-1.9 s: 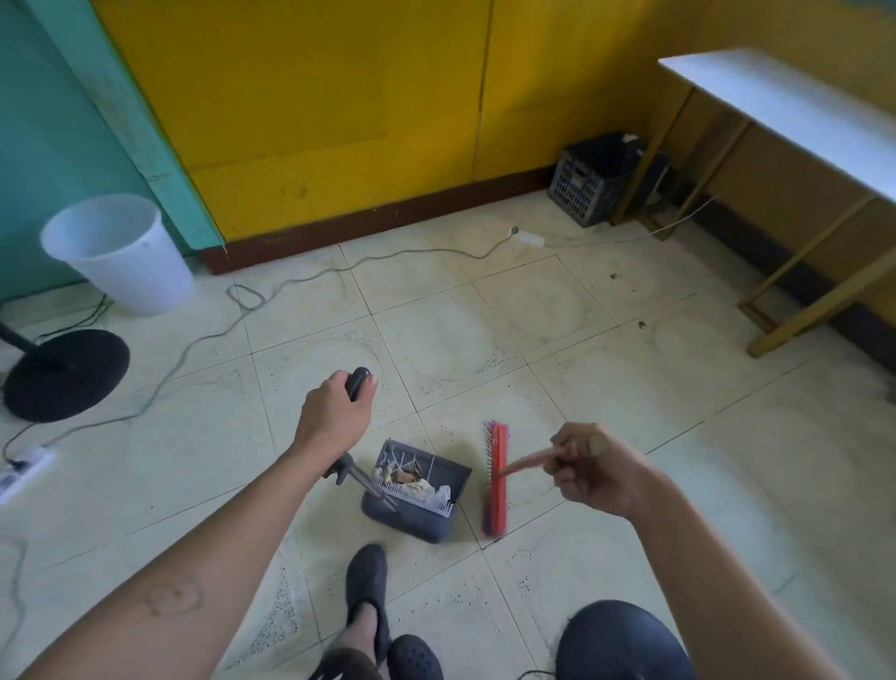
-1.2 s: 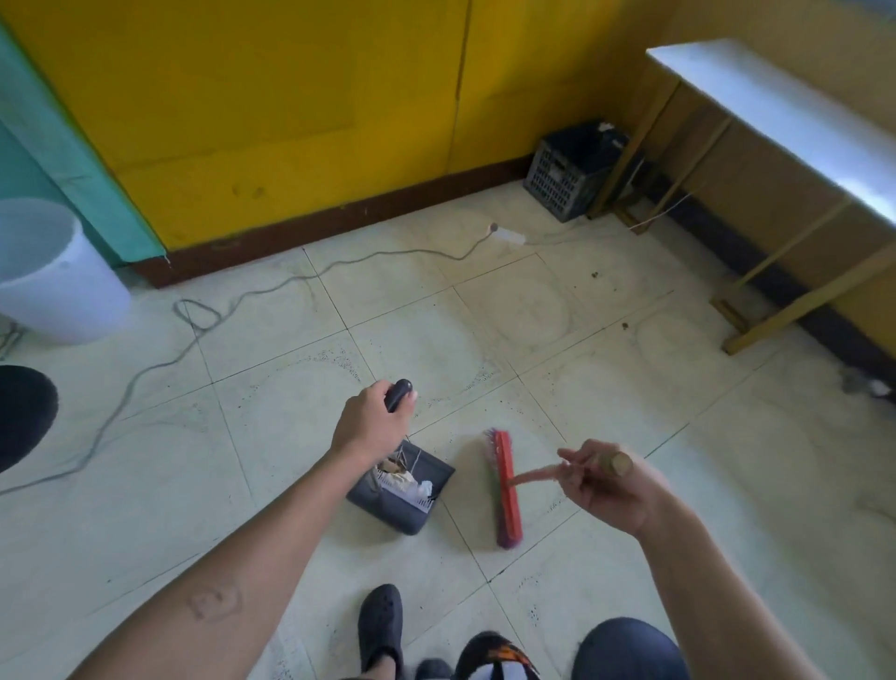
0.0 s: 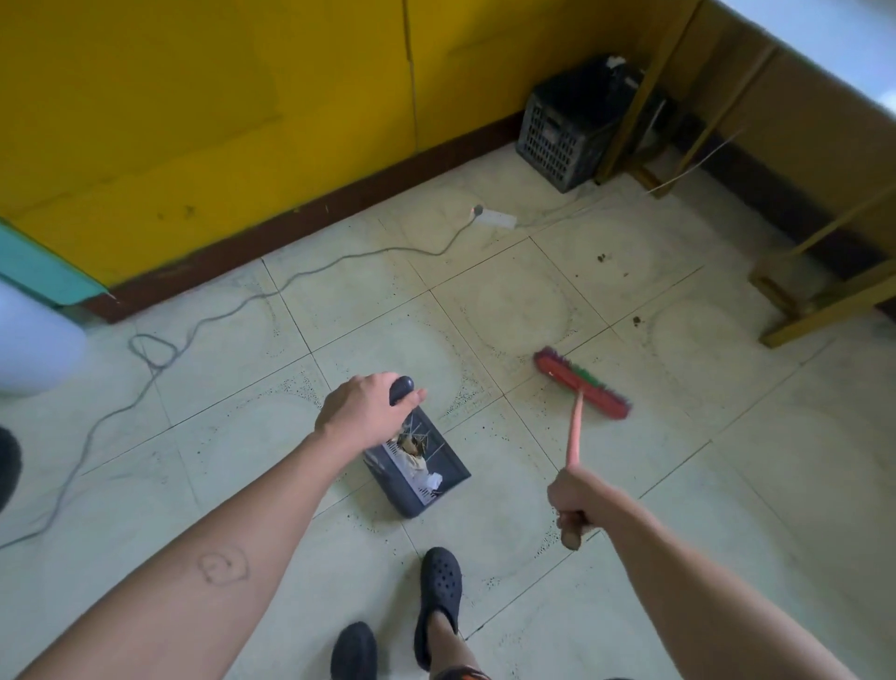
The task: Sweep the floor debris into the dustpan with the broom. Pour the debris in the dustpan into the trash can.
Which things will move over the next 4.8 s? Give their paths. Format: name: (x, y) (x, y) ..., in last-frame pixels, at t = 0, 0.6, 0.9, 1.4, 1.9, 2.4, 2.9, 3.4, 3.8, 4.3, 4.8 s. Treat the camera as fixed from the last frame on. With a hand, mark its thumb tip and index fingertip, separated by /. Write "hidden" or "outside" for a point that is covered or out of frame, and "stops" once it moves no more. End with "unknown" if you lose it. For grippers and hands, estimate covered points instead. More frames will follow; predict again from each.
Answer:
red broom with long handle: (580, 393) (448, 480) (486, 479) (489, 549) (499, 536) (499, 519) (455, 509) (270, 489) (91, 470) outside outside
gray long-handled dustpan: (414, 464) (383, 481) (377, 494) (387, 528) (399, 520) (407, 507) (340, 548) (136, 594) outside outside outside
left hand: (423, 385)/(386, 405) (413, 381)/(377, 401) (409, 400)/(368, 420) (401, 435)/(392, 430) (384, 464)/(372, 460) (380, 468)/(375, 482) (282, 473)/(275, 474) (60, 525)/(58, 537) outside outside outside
right hand: (567, 499)/(569, 507) (600, 546)/(593, 552) (593, 545)/(596, 547) (602, 434)/(563, 459) (549, 454)/(549, 465) (513, 463)/(519, 469) (458, 465)/(461, 471) (272, 441)/(287, 446) (64, 413)/(89, 401) outside outside

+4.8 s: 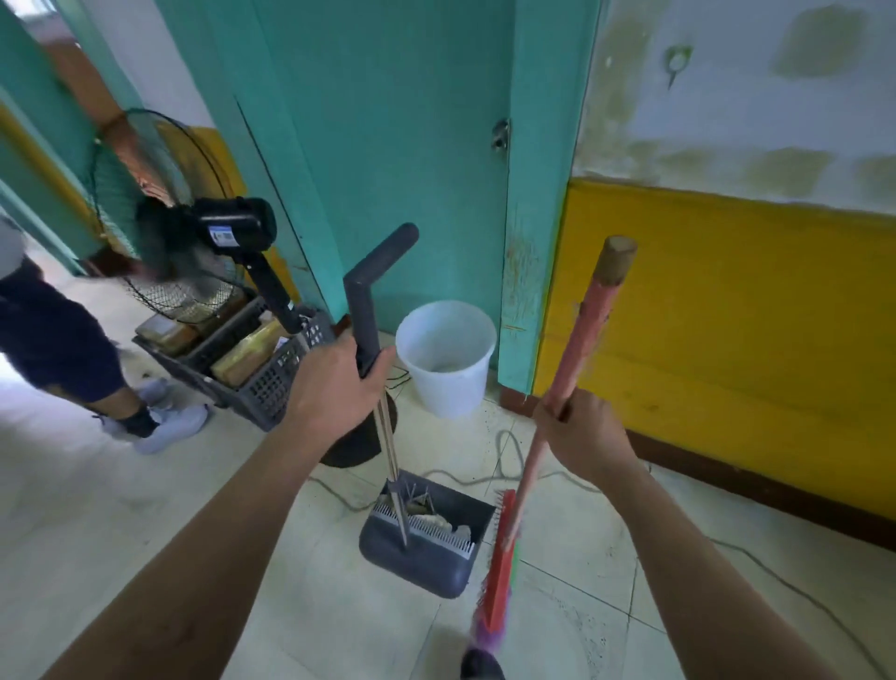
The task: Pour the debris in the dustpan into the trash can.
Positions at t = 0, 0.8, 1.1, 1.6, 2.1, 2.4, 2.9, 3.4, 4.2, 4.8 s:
red broom with long handle: (528, 477) (485, 301) (459, 263) (450, 236) (495, 229) (517, 227) (537, 239) (551, 259) (575, 279) (573, 277)
gray long-handled dustpan: (423, 533) (387, 289) (375, 251) (371, 223) (415, 210) (437, 159) (456, 177) (459, 194) (460, 207) (461, 204)
left hand: (390, 346)/(360, 364) (387, 140)/(369, 149) (388, 146)/(373, 154) (367, 114)/(384, 146) (388, 92)/(406, 123) (445, 69)/(450, 112) (492, 120)/(485, 164) (516, 144)/(502, 187) (548, 162)/(524, 205) (554, 165)/(527, 204)
right hand: (542, 409)/(550, 433) (498, 251)/(504, 263) (471, 221)/(471, 231) (466, 207)/(464, 208) (500, 198)/(502, 211) (514, 204)/(515, 211) (542, 212)/(541, 216) (564, 233)/(567, 233) (598, 249)/(600, 247) (594, 250)/(596, 249)

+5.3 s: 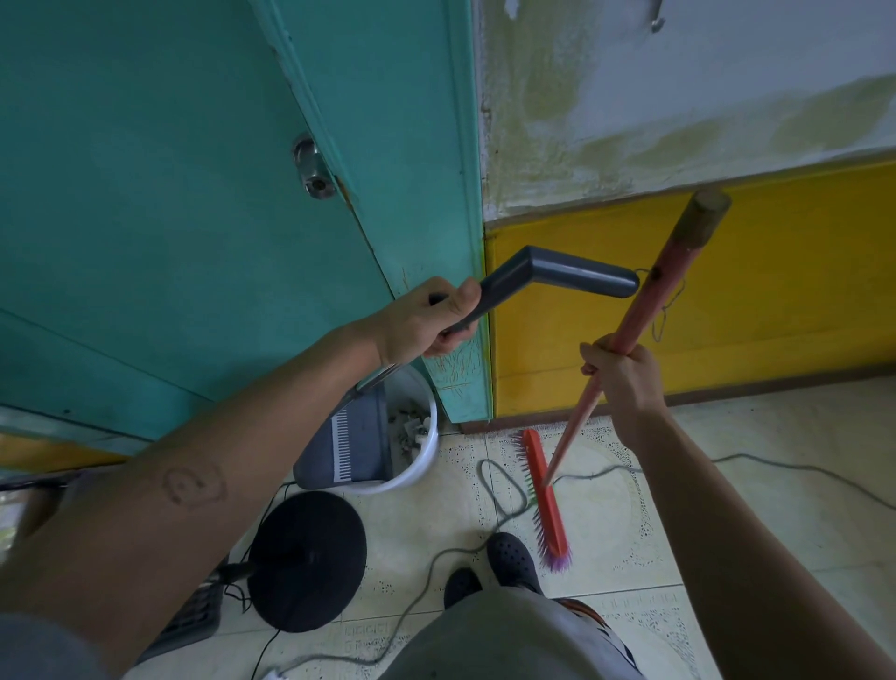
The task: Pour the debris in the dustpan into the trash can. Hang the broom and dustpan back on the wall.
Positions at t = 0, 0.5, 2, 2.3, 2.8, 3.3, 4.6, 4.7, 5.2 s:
red broom with long handle: (578, 418) (580, 415) (600, 414) (602, 402) (647, 409) (723, 538) outside outside outside
gray long-handled dustpan: (343, 440) (346, 447) (333, 463) (326, 496) (316, 607) (500, 640) outside outside outside
left hand: (489, 282)/(459, 341) (494, 339)/(463, 382) (471, 279)/(439, 344) (461, 265)/(437, 338) (473, 311)/(459, 309) (688, 387)/(638, 356) outside outside outside
right hand: (581, 352)/(593, 359) (592, 357)/(592, 352) (606, 353)/(619, 364) (604, 338)/(611, 354) (678, 304)/(679, 342) (762, 362)/(770, 415) outside outside/(880, 483) outside

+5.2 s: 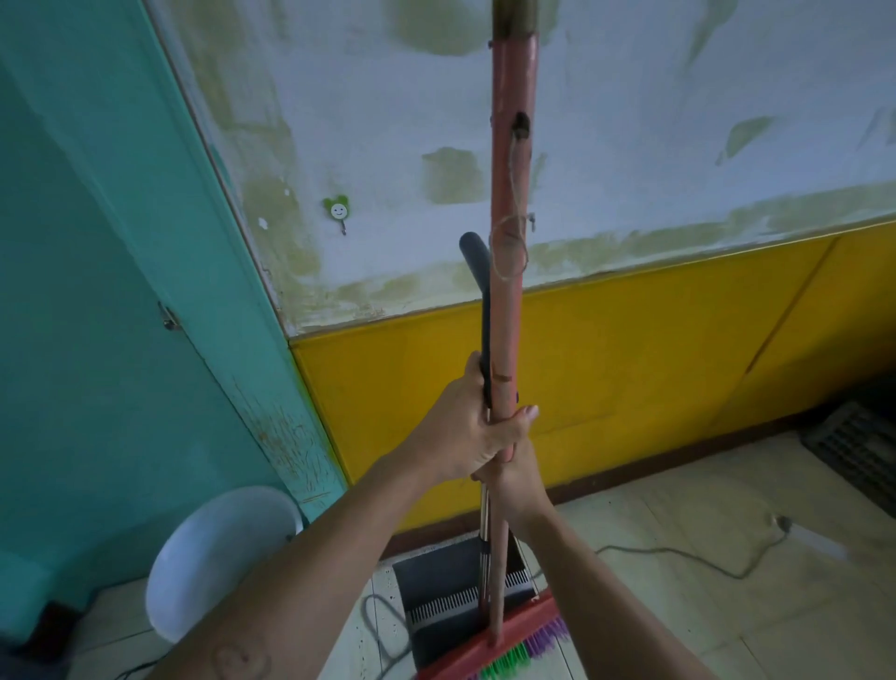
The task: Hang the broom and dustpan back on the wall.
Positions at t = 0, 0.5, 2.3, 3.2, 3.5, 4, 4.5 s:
red broom with long handle: (504, 397) (454, 392) (478, 435) (431, 426) (397, 388) (359, 338) (362, 322)
gray long-handled dustpan: (459, 596) (507, 589) (480, 548) (444, 533) (399, 484) (347, 386) (350, 374)
left hand: (541, 406)/(511, 385) (481, 441)/(499, 407) (499, 274)/(477, 285) (410, 259)/(408, 269) (380, 239)/(377, 247) (333, 210)/(334, 217) (337, 215)/(335, 225)
right hand: (464, 446)/(463, 448) (447, 483)/(454, 458) (467, 530)/(467, 522) (432, 305)/(415, 303) (377, 267)/(373, 282) (355, 233)/(347, 241) (371, 224)/(362, 234)

